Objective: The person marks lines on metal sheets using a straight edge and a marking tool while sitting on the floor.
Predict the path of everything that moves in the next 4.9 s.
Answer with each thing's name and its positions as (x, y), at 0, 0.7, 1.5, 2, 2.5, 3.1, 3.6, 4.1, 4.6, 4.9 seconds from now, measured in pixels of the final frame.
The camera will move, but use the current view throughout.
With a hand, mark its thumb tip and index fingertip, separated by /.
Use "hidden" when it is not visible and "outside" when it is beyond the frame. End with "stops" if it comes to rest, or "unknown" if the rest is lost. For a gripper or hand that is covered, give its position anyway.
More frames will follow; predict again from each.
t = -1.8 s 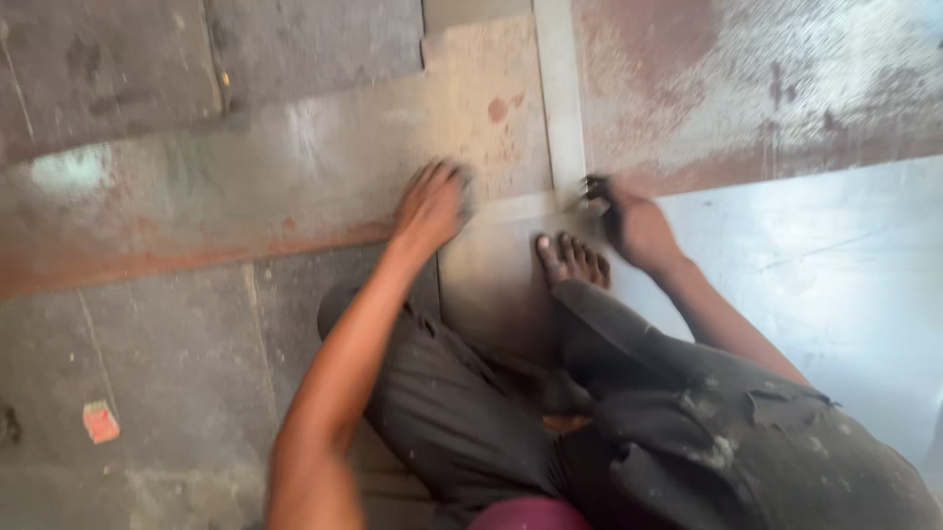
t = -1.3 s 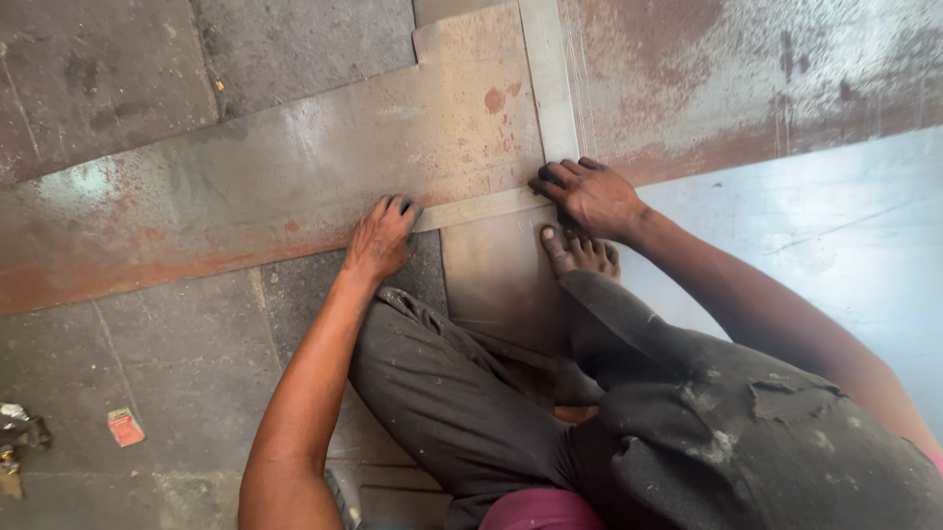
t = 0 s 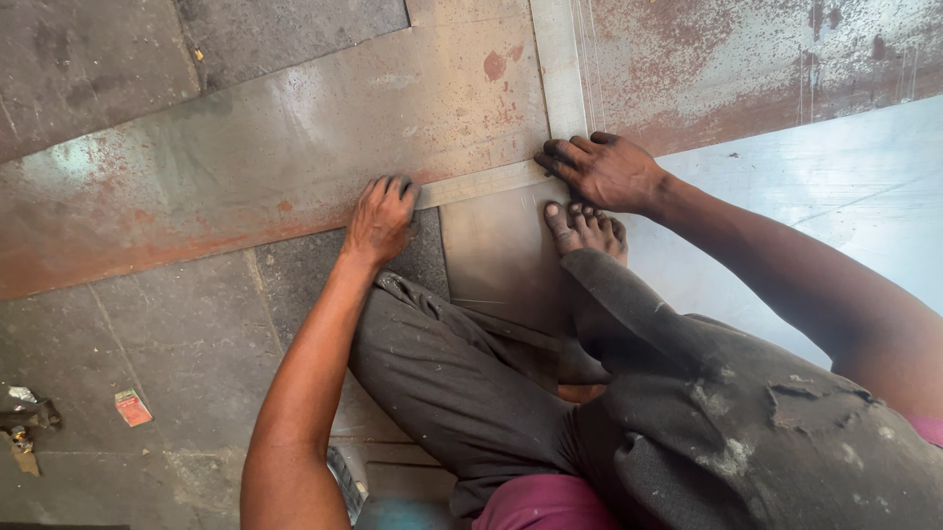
steel L-shaped square ruler: (560, 74) (563, 72) (569, 78) (568, 74) (566, 64) (566, 69) (559, 56) (561, 59) (551, 57) (548, 59)
left hand: (413, 228)/(414, 183) (414, 224)/(413, 185) (403, 214)/(408, 185) (405, 207)/(415, 185) (546, 106)/(558, 23) (547, 89)/(561, 24) (557, 84)/(557, 23) (447, 187)/(437, 152) (396, 210)/(401, 177) (398, 219)/(399, 180)
right hand: (564, 189)/(540, 153) (568, 181)/(543, 151) (572, 180)/(543, 151) (581, 169)/(561, 136) outside (617, 187)/(614, 164) (595, 111)/(590, 73) (586, 188)/(563, 149) (567, 201)/(532, 147) (553, 179)/(530, 144)

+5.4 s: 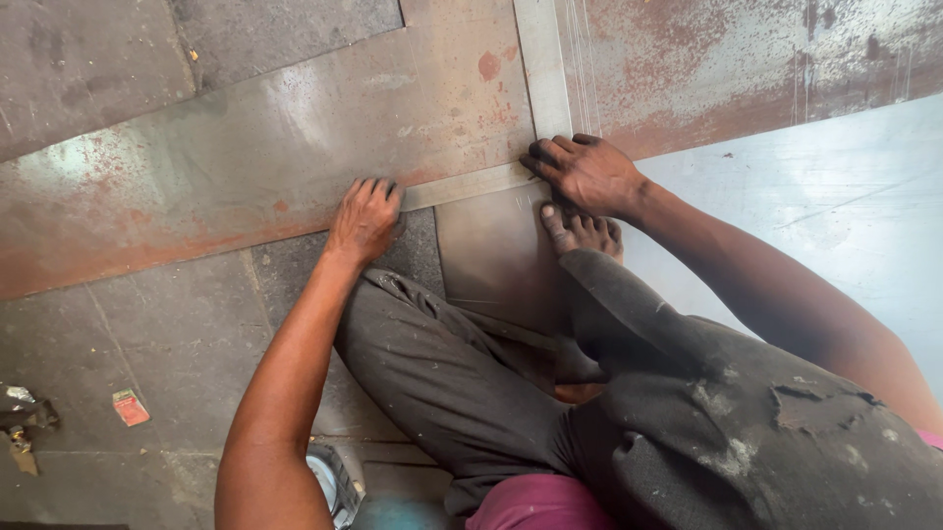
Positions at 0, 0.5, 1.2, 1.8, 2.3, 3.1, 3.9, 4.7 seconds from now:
small yellow marking tool: hidden hidden hidden hidden hidden hidden (616, 31) outside
left hand: (399, 224)/(398, 187) (387, 214)/(394, 185) (391, 216)/(395, 186) (397, 224)/(396, 181) (400, 222)/(396, 182) (401, 223)/(399, 184) (551, 122)/(557, 39) (547, 96)/(562, 38)
right hand: (550, 189)/(526, 154) (548, 191)/(526, 154) (560, 196)/(528, 155) (556, 190)/(528, 155) (557, 191)/(531, 156) (556, 184)/(532, 153) (617, 30)/(611, 11) outside

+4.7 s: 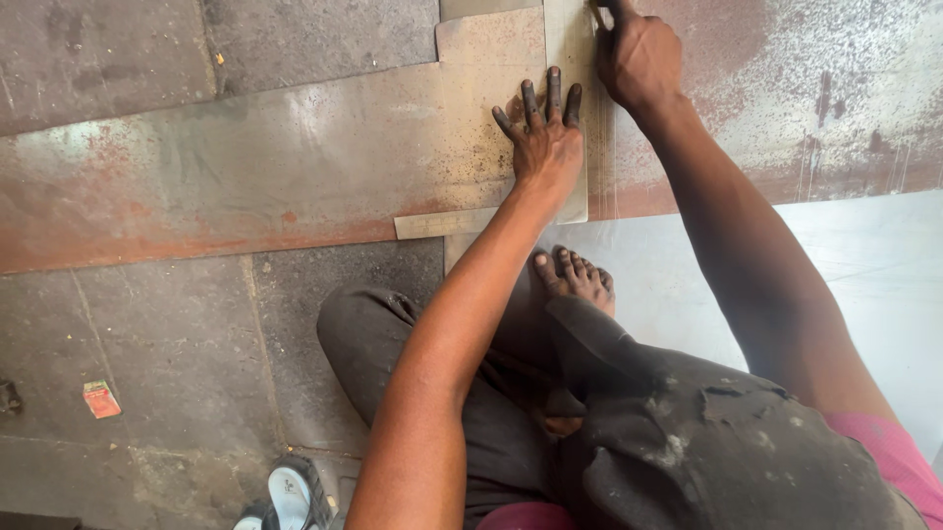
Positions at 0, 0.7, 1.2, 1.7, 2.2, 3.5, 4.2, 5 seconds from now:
steel L-shaped square ruler: (570, 118) (572, 114) (566, 134) (503, 110) outside (510, 66) (521, 67) (526, 68)
small yellow marking tool: (598, 15) (608, 22) (605, 229) (552, 202) (590, 9) (706, 110) (598, 86) (603, 85)
left hand: (559, 135)/(576, 83) (558, 138)/(576, 84) (557, 151)/(562, 102) (483, 282)/(452, 274) (419, 215)/(392, 212) (428, 101)/(399, 54) (434, 99)/(409, 59) (436, 94)/(407, 59)
right hand: (609, 27)/(604, 4) (613, 39)/(606, 14) (621, 244)/(604, 211) (572, 231)/(550, 198) (581, 28)/(590, 10) (691, 102)/(690, 86) (586, 91)/(592, 80) (601, 155)/(611, 157)

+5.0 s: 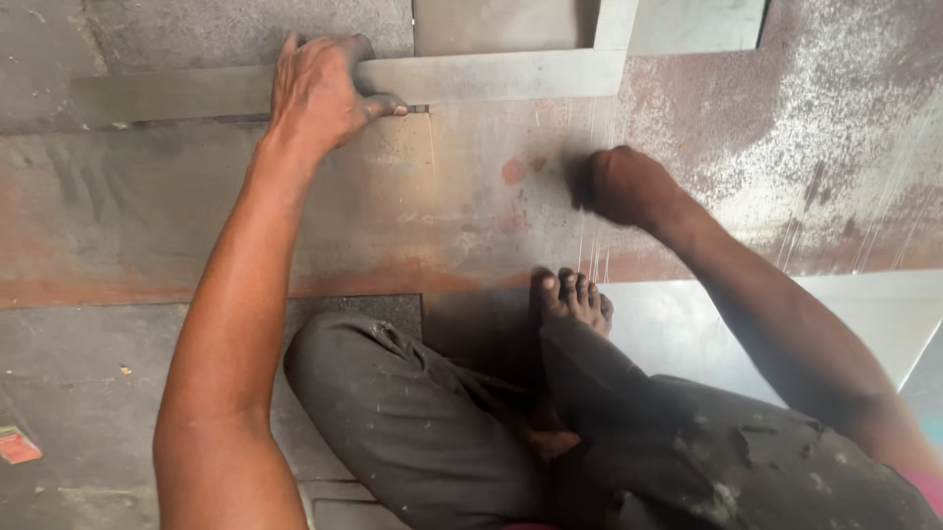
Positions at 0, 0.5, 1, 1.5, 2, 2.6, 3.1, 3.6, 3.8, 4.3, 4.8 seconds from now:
steel L-shaped square ruler: (501, 74) (496, 67) (484, 92) (454, 88) (464, 81) (461, 74) (462, 77) (453, 103) (451, 174) (482, 212) (498, 198)
small yellow marking tool: (591, 104) (595, 104) (564, 187) (559, 171) (492, 127) (468, 112) (456, 108) (623, 185) (641, 203) (683, 245) (651, 230)
left hand: (397, 103)/(358, 59) (399, 111)/(363, 66) (392, 133)/(358, 82) (361, 127)/(325, 71) (372, 116)/(325, 85) (370, 110)/(330, 100) (374, 110)/(341, 105) (366, 154)/(328, 109) (369, 218)/(329, 178) (409, 244)/(379, 205) (419, 234)/(389, 194)
right hand: (582, 170)/(592, 171) (581, 105)/(583, 95) (555, 197)/(557, 195) (555, 177)/(551, 163) (484, 133)/(482, 119) (464, 120)/(458, 103) (463, 112)/(461, 106) (617, 181)/(617, 177) (680, 199)/(680, 190) (672, 233)/(673, 222) (645, 233)/(648, 221)

